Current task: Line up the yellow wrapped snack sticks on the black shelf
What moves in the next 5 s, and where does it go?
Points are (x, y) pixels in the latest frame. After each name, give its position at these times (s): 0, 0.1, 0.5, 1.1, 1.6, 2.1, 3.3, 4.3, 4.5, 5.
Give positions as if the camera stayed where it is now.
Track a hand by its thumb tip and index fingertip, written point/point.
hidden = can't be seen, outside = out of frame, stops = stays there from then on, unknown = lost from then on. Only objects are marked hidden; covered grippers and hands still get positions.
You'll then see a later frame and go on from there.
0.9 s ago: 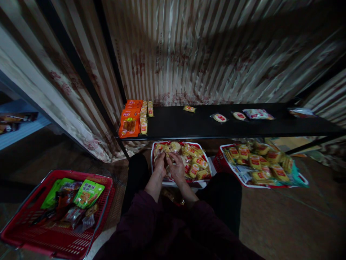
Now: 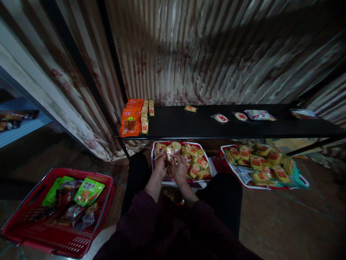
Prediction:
yellow wrapped snack with red label: (170, 154) (169, 155) (171, 152) (172, 153) (172, 148) (167, 138) (157, 118) (153, 114) stops
left hand: (167, 154)/(165, 154) (167, 154)/(165, 154) (169, 157)/(167, 154) (171, 157)/(168, 153) (170, 154)/(169, 149) (165, 145)/(165, 139) (157, 122)/(156, 119) (155, 116)/(153, 114) stops
right hand: (173, 159)/(171, 157) (173, 158)/(171, 156) (171, 158)/(173, 154) (176, 157)/(175, 154) (175, 154)/(174, 152) (170, 143)/(169, 141) (160, 122)/(158, 120) (156, 117)/(155, 115) stops

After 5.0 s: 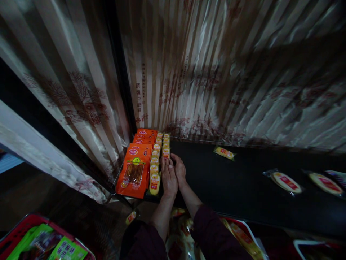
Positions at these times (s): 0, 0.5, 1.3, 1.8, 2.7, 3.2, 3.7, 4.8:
left hand: (170, 165)/(168, 158) (169, 164)/(168, 157) (168, 165)/(167, 158) (169, 165)/(167, 158) (169, 166)/(166, 159) (168, 166)/(166, 158) (174, 177)/(174, 169) outside
right hand: (171, 160)/(170, 155) (170, 154)/(168, 149) (173, 149)/(172, 147) (172, 146)/(168, 145) (176, 142)/(171, 142) (177, 153)/(169, 150) (186, 174)/(176, 169) outside/(186, 252)

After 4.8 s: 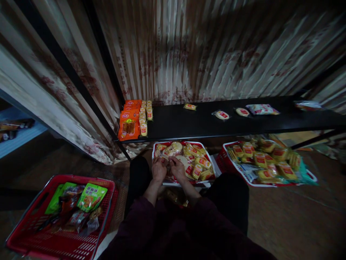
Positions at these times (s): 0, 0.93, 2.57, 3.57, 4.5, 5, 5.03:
right hand: (171, 161)/(168, 158) (174, 153)/(173, 149) (177, 154)/(175, 151) (172, 157)/(174, 151) (173, 158)/(171, 152) stops

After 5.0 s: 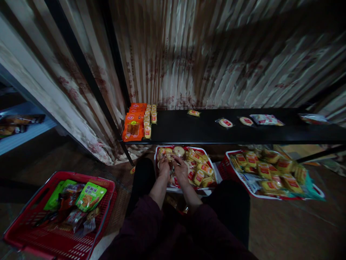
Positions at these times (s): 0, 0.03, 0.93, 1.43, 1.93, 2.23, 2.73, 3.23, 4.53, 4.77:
yellow wrapped snack with red label: (169, 157) (169, 158) (169, 156) (168, 153) (168, 154) (168, 150) (170, 150) (167, 141) (157, 120) (157, 119)
left hand: (168, 158)/(168, 156) (168, 158)/(168, 156) (168, 157)/(168, 156) (168, 157)/(168, 156) (167, 157)/(166, 154) (167, 155)/(166, 153) (167, 154)/(167, 151) (166, 149)/(166, 143) (160, 125)/(157, 123) (160, 124)/(156, 121)
right hand: (173, 160)/(173, 157) (173, 160)/(173, 157) (172, 158)/(172, 155) (170, 158)/(170, 155) (171, 158)/(169, 154) (171, 156)/(170, 153) (172, 154)/(173, 151) (171, 145)/(171, 144) (161, 127)/(160, 125) (160, 125)/(159, 123)

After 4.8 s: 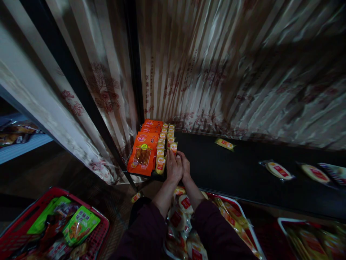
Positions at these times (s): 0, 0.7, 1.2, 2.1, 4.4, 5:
left hand: (177, 157)/(172, 150) (176, 155)/(172, 148) (176, 155)/(173, 148) (190, 204)/(195, 198) unknown
right hand: (177, 158)/(175, 153) (175, 155)/(174, 151) (176, 156)/(174, 152) (197, 197)/(192, 191) (196, 209)/(197, 201) (197, 210)/(199, 205)

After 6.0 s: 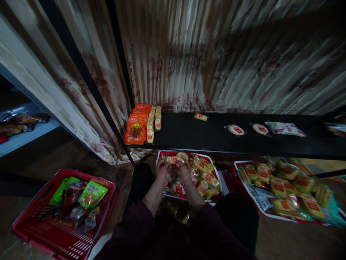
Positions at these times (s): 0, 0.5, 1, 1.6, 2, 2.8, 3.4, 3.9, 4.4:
right hand: (178, 161)/(181, 157) (179, 164)/(181, 161) (178, 165)/(181, 163) (177, 166)/(177, 163) (175, 167)/(174, 167) (175, 167)/(175, 163) (173, 168)/(171, 163) (179, 166)/(177, 161) (174, 165)/(177, 160)

